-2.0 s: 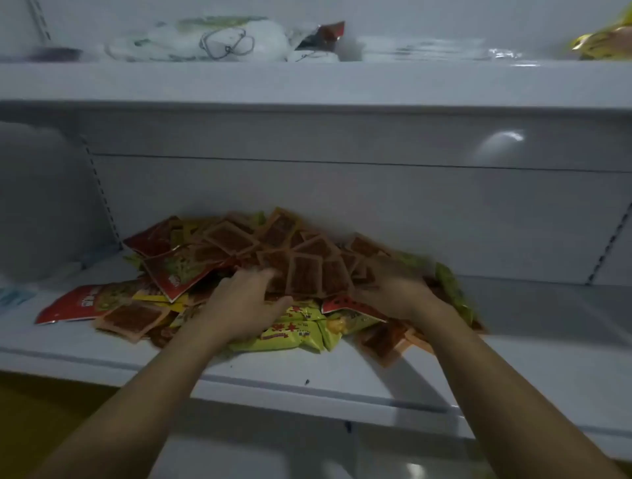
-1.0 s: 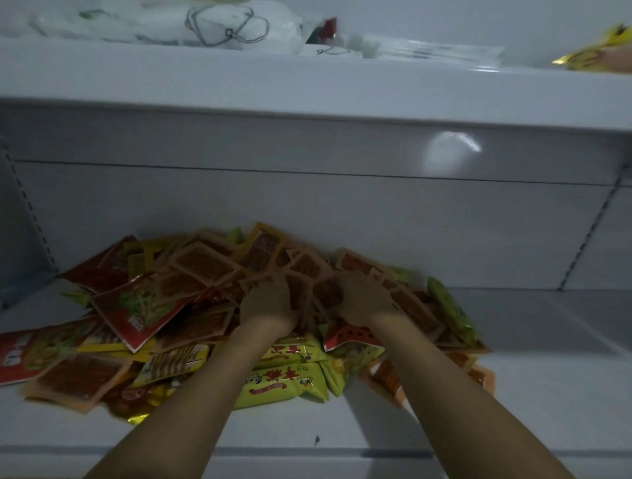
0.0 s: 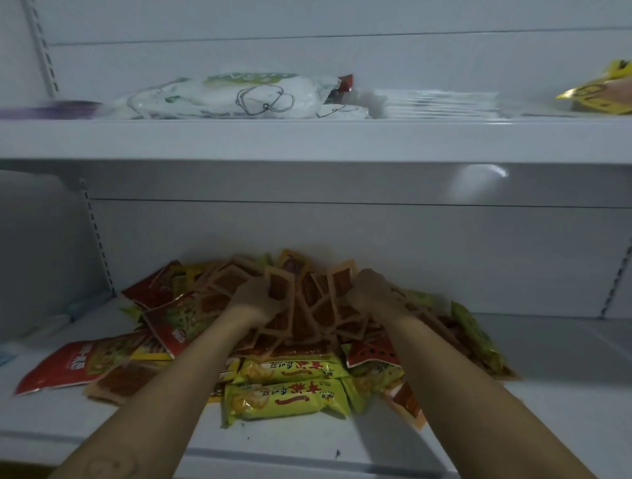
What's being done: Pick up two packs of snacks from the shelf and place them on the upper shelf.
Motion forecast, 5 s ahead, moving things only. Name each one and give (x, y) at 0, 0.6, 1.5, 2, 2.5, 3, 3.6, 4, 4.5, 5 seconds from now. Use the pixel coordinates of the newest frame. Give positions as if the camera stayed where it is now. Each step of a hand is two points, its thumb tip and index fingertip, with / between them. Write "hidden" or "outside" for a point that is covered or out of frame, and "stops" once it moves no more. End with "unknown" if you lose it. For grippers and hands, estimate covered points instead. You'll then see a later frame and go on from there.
orange snack packet: (279, 293) (303, 302) (295, 283) (283, 287) (289, 294) (310, 295) (478, 309) outside outside hidden
orange snack packet: (343, 287) (333, 300) (343, 271) (329, 298) (335, 299) (374, 284) (549, 320) outside hidden hidden
left hand: (289, 296)/(277, 294) (307, 311)/(296, 304) (293, 290)/(286, 269) (279, 295)/(262, 264) (287, 302)/(284, 285) (312, 294)/(311, 284) (475, 316)/(473, 308) outside outside unknown
right hand: (340, 299)/(350, 300) (327, 311)/(341, 306) (347, 284)/(344, 273) (340, 308)/(340, 294) (337, 310)/(343, 303) (373, 285)/(377, 284) (547, 325)/(545, 313) outside unknown

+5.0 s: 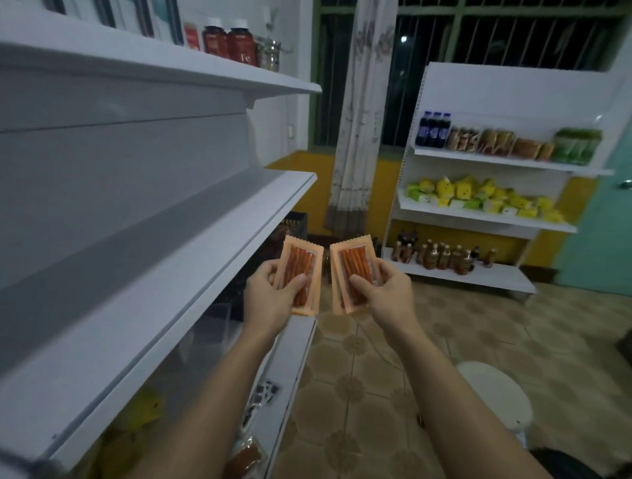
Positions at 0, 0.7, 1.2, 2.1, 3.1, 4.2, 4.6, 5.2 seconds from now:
orange snack packet: (300, 275) (367, 217) (352, 194) (250, 174) (219, 185) (217, 177) (212, 186) (211, 188)
orange snack packet: (355, 273) (410, 218) (381, 191) (264, 167) (221, 183) stops
left hand: (304, 275)/(294, 264) (372, 216)/(365, 207) (358, 192)/(349, 188) (250, 177)/(244, 175) (211, 188)/(200, 193) (218, 189)/(206, 184) (209, 195)/(195, 200) (207, 196)/(202, 202)
right hand: (353, 273)/(359, 258) (409, 215)/(413, 207) (383, 188)/(384, 181) (264, 170)/(264, 165) (215, 186)/(215, 186) (224, 192)/(213, 190) (225, 191)/(215, 189) (225, 183)/(220, 188)

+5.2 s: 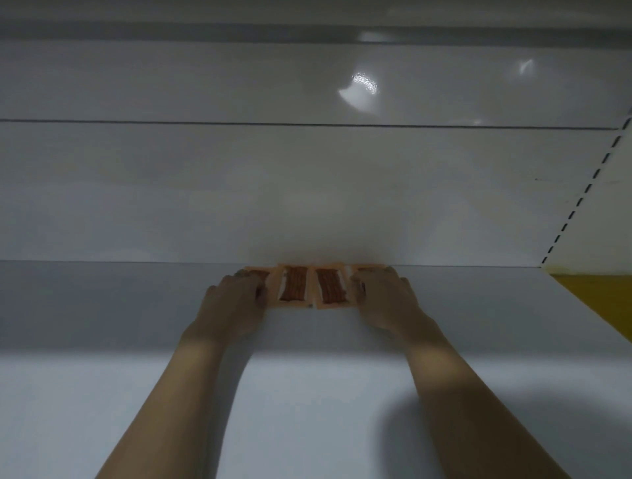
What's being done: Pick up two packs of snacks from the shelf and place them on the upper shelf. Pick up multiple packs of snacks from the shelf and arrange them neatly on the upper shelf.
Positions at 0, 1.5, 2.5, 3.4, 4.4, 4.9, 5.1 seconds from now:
orange snack packet: (256, 281) (264, 283) (230, 299) hidden hidden hidden hidden
orange snack packet: (332, 286) (334, 285) (259, 301) hidden hidden hidden hidden
orange snack packet: (293, 284) (301, 285) (294, 305) hidden hidden hidden hidden
orange snack packet: (370, 278) (373, 281) (336, 308) hidden hidden hidden hidden
left hand: (266, 287)/(263, 289) (307, 301)/(300, 271) (59, 324)/(36, 271) unknown
right hand: (355, 281)/(353, 280) (338, 287)/(338, 272) (72, 300)/(98, 230) unknown

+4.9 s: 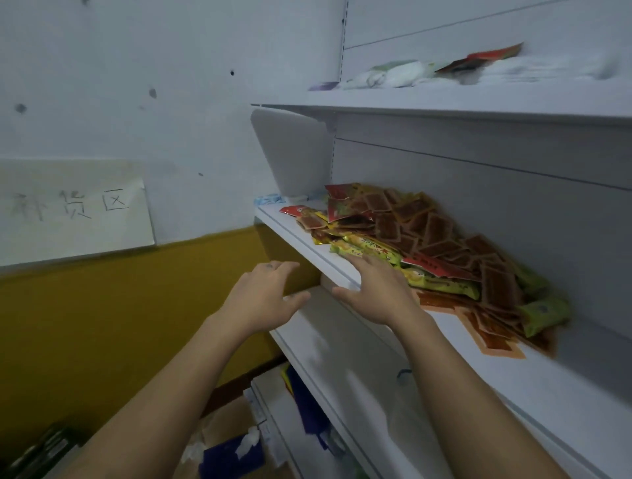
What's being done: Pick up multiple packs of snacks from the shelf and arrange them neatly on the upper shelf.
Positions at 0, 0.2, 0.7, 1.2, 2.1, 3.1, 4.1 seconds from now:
bunch of orange snack packets: hidden hidden hidden (361, 195) (377, 195) (388, 199) (376, 175)
left hand: (311, 287)/(300, 254) (314, 273)/(307, 245) (337, 226)/(335, 210) (352, 208)/(351, 206) (380, 209)/(391, 195) (383, 207)/(399, 191) (378, 172)/(379, 180)
right hand: (331, 285)/(345, 248) (337, 267)/(352, 236) (352, 213)/(363, 208) (366, 194)/(382, 189) (405, 198)/(408, 201) (378, 224)/(399, 229) (385, 182)/(394, 185)

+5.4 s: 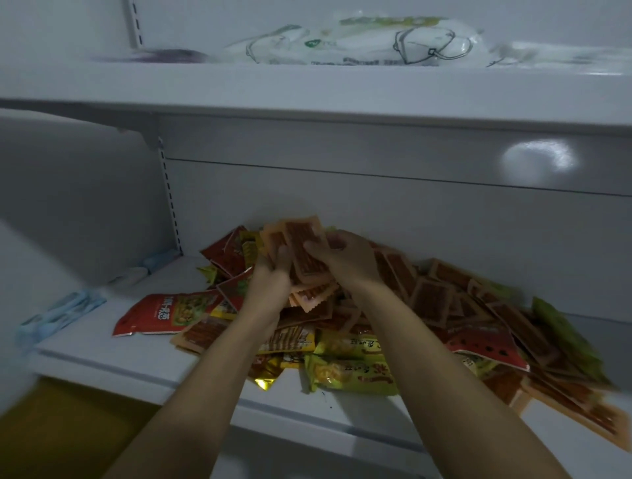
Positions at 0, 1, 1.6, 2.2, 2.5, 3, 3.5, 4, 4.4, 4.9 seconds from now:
bunch of orange snack packets: (299, 257) (229, 309) (255, 318) (268, 323) (275, 318) (312, 311) (311, 313) (310, 299) (311, 269) (337, 273)
bunch of orange snack packets: hidden (295, 315) (314, 311) (324, 313) (356, 302) (413, 272) (384, 284) (381, 280) (354, 269) (391, 267)
left hand: (285, 242)/(293, 239) (233, 291)/(238, 287) (260, 303)/(262, 300) (273, 310)/(271, 307) (279, 306)/(274, 301) (316, 301)/(314, 301) (315, 300)/(312, 296) (315, 287)/(311, 278) (326, 267)/(311, 257) (351, 275)/(348, 258)
right hand: (306, 240)/(313, 240) (301, 309)/(326, 299) (319, 320)/(331, 307) (330, 336)/(338, 319) (354, 309)/(369, 301) (409, 282)/(426, 284) (382, 334)/(384, 313) (383, 292)/(389, 283) (343, 272)/(344, 266) (379, 271)/(384, 261)

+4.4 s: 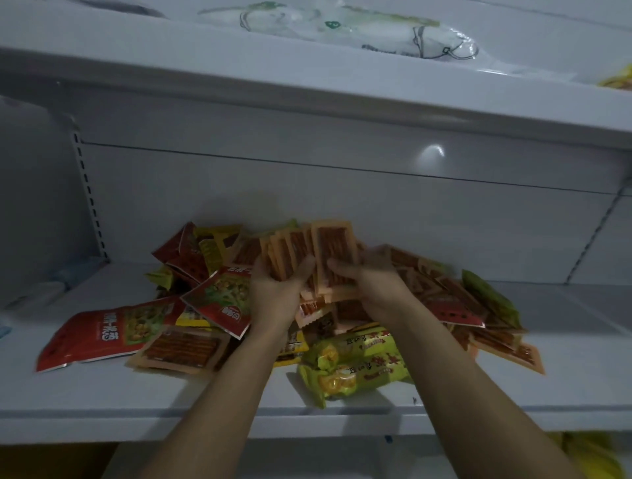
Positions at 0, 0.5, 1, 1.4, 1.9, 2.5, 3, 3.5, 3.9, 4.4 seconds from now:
bunch of orange snack packets: (293, 262) (325, 263) (522, 310) outside outside outside outside outside outside outside
bunch of orange snack packets: (336, 258) (374, 252) (619, 323) outside outside outside outside outside outside outside
left hand: (311, 258)/(291, 249) (340, 263)/(333, 247) (541, 316)/(527, 294) outside outside outside outside outside outside outside
right hand: (326, 262)/(324, 256) (365, 258)/(366, 247) (611, 318)/(591, 304) outside outside outside outside outside outside outside

